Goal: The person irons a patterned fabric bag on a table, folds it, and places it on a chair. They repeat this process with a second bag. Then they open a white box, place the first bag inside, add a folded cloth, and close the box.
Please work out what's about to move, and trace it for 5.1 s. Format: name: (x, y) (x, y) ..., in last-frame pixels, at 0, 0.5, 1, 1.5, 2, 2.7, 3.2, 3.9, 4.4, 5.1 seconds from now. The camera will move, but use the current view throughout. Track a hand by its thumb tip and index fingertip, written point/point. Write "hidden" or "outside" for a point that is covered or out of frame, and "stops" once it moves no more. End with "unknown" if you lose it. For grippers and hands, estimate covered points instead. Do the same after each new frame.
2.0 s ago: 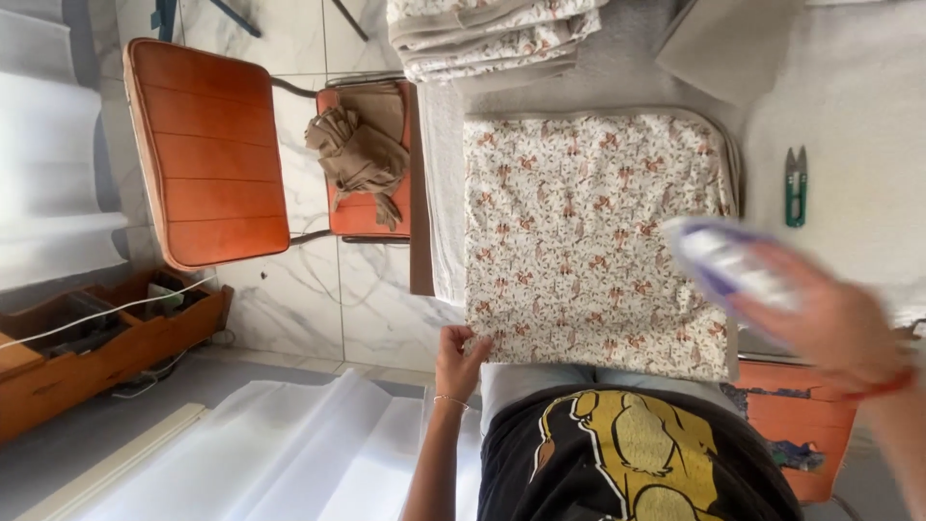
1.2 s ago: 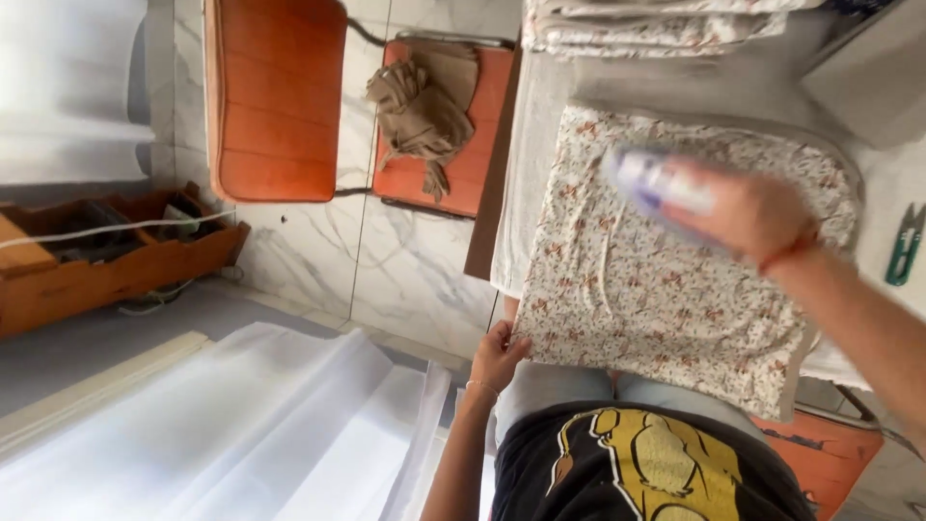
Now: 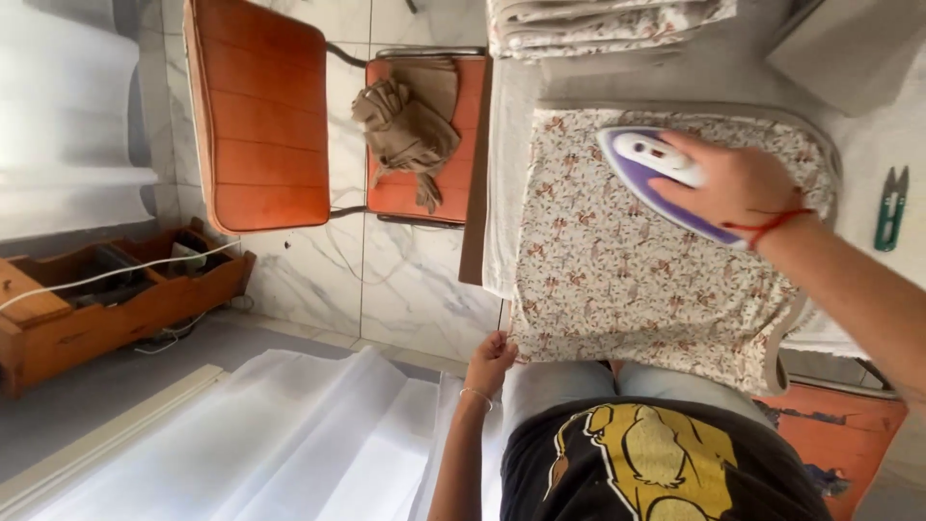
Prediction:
purple and white iron: (673, 181) (807, 308) outside outside stops
floral fabric blanket with beige trim: (663, 243) (680, 243) (723, 209) (726, 159) (734, 154) (736, 160) (811, 158) (918, 146) (773, 158) (785, 167)
left hand: (514, 346)/(510, 353) (539, 333)/(531, 307) (558, 200)/(566, 182) (587, 124)/(586, 122) (568, 104)/(562, 104) (594, 200)/(568, 202) (862, 275)/(845, 234) (875, 231)/(882, 221) (680, 223)/(711, 215) (809, 279)/(855, 255)
right hand: (652, 176)/(654, 125) (802, 342)/(797, 287) outside unknown

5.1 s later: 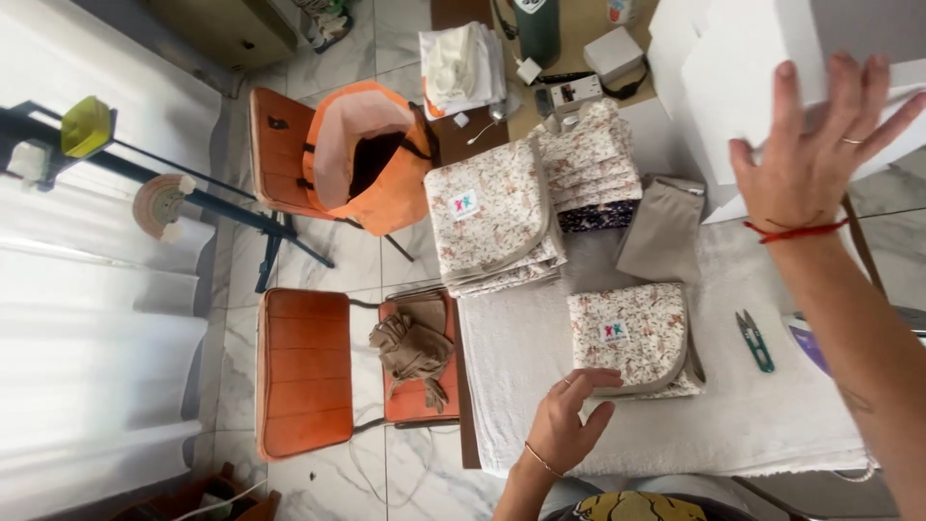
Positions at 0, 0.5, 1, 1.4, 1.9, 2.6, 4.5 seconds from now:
white box with window lid: (774, 72) (767, 117) (603, 396) (503, 390) (480, 395) (499, 367) (496, 443)
left hand: (606, 402)/(615, 384) (563, 438)/(571, 416) (483, 456)/(471, 368) (487, 454)/(439, 396) (422, 475)/(414, 418) (489, 452)/(461, 388) (428, 497)/(466, 461)
right hand: (724, 103)/(792, 62) (784, 170)/(780, 119) (688, 455)/(690, 364) (523, 416)/(552, 356) (530, 438)/(510, 379) (505, 430)/(489, 400) (489, 382)/(493, 398)

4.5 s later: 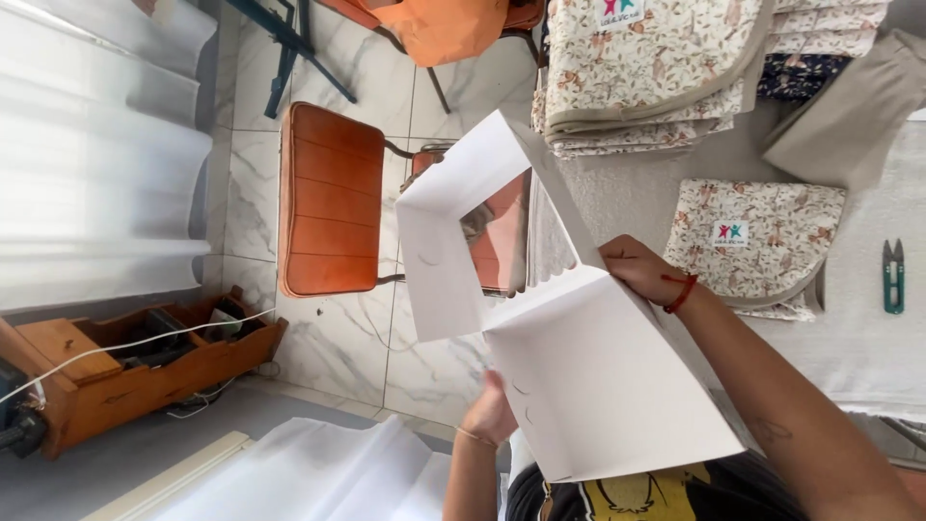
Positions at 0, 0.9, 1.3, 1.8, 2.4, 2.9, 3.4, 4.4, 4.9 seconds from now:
floral fabric blanket with beige trim: (752, 246) (795, 259) (739, 305) (605, 329) (595, 304) (594, 309) (601, 313) (594, 306) (594, 306)
white box with window lid: (557, 326) (561, 280) (554, 272) (553, 267) (563, 266) stops
stack of folded floral blankets: (651, 58) (651, 58) (651, 58) (651, 58) (651, 58) (651, 58) (651, 58) outside outside
left hand: (484, 368)/(524, 339) (547, 344)/(529, 295) (555, 331)/(521, 293) (514, 314)/(505, 303) (523, 306)/(527, 300) (519, 307)/(529, 308) (525, 305)/(520, 294) outside outside/(567, 20)
right hand: (583, 261)/(582, 280) (836, 267)/(839, 262) (827, 324)/(810, 309) (650, 360)/(619, 299) (617, 298)/(624, 248) (588, 313)/(588, 263) (598, 348)/(587, 289) outside/(716, 41) outside/(709, 43)

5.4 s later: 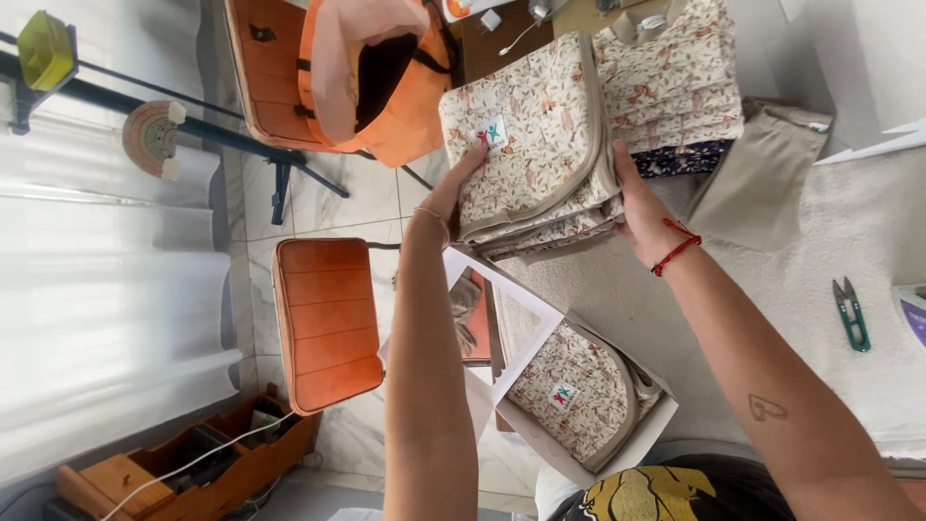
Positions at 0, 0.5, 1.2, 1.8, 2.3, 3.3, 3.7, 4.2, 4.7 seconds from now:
stack of folded floral blankets: (532, 145) (585, 183) (786, 330) (758, 334) stops
bunch of beige knotted hats: hidden hidden (558, 188) (539, 183) (528, 179) (616, 271) stops
folded beige baby pants: (762, 177) (762, 177) (762, 177) (762, 177) (762, 177) (762, 177) (764, 173) (742, 201) (651, 350)
left hand: (487, 144)/(485, 155) (559, 224)/(484, 137) (714, 365)/(680, 305) (604, 411)/(607, 376) (559, 406)/(569, 371) (598, 425)/(601, 391) (623, 419)/(625, 384) (645, 393)/(651, 368) (651, 368)/(649, 325)
right hand: (607, 132)/(598, 153) (679, 198)/(647, 186) (817, 377)/(838, 388) (563, 258)/(521, 213) (553, 204)/(541, 183) (607, 323)/(599, 304) (748, 214)/(789, 220) (757, 246)/(749, 231) (675, 421)/(677, 395)

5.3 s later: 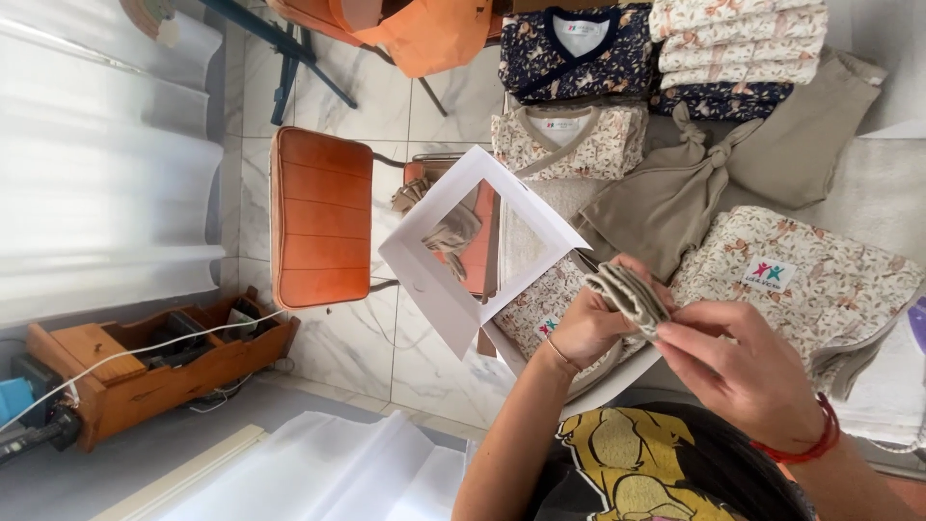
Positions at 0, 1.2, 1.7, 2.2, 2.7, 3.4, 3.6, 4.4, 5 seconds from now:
folded beige baby pants: (632, 297) (615, 313) (542, 351) (533, 344) (491, 367) stops
folded floral baby top: (569, 142) (569, 142) (569, 142) (569, 142) (560, 143) (598, 273) (606, 352) (579, 322) (578, 315)
left hand: (651, 323)/(649, 284) (634, 329)/(619, 293) (504, 356)/(497, 333) (573, 371)/(559, 313) (588, 322)/(596, 295) (615, 376)/(605, 298) (594, 360)/(595, 330) (559, 322)/(531, 304) (622, 380)/(585, 298)
right hand: (662, 353)/(665, 323) (636, 358)/(659, 363) (553, 342)/(555, 316) (611, 195)/(620, 151) (557, 208)/(538, 151) (673, 336)/(652, 287) (631, 434)/(647, 332) (606, 365)/(617, 333) (623, 348)/(626, 350)

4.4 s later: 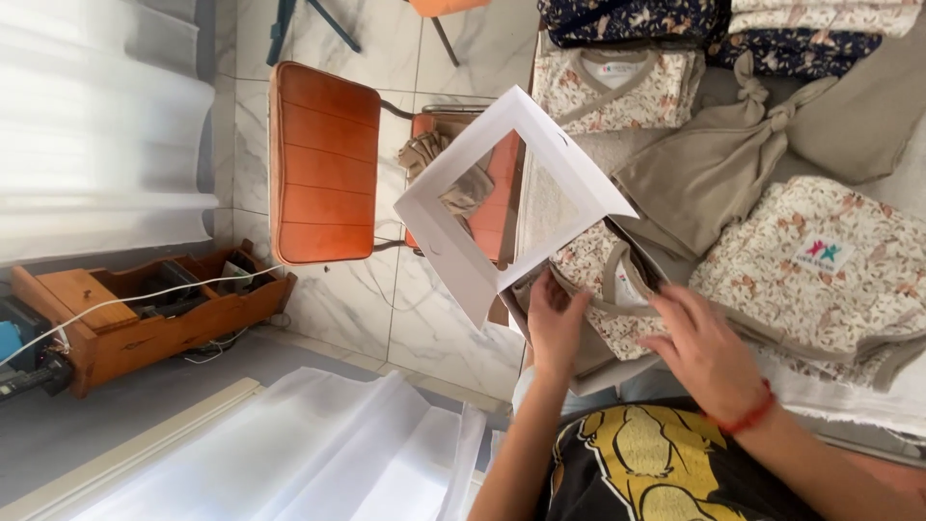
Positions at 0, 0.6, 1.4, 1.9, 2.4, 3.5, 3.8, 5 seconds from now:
single beige knotted hat: (709, 177) (709, 177) (698, 195) (632, 353) (569, 369) (582, 333) (593, 319) (583, 312)
left hand: (588, 285)/(555, 266) (647, 349)/(618, 261) (559, 321)/(558, 299) (608, 356)/(592, 284) (549, 369)/(551, 344) (567, 276)/(577, 266) (607, 306)/(621, 284) (607, 318)/(610, 293)
right hand: (635, 333)/(650, 301) (653, 317)/(657, 319) (719, 221)/(719, 238) (668, 376)/(650, 336) (623, 379)/(614, 354) (606, 343)/(607, 344) (617, 340)/(624, 341) (840, 157)/(839, 95)

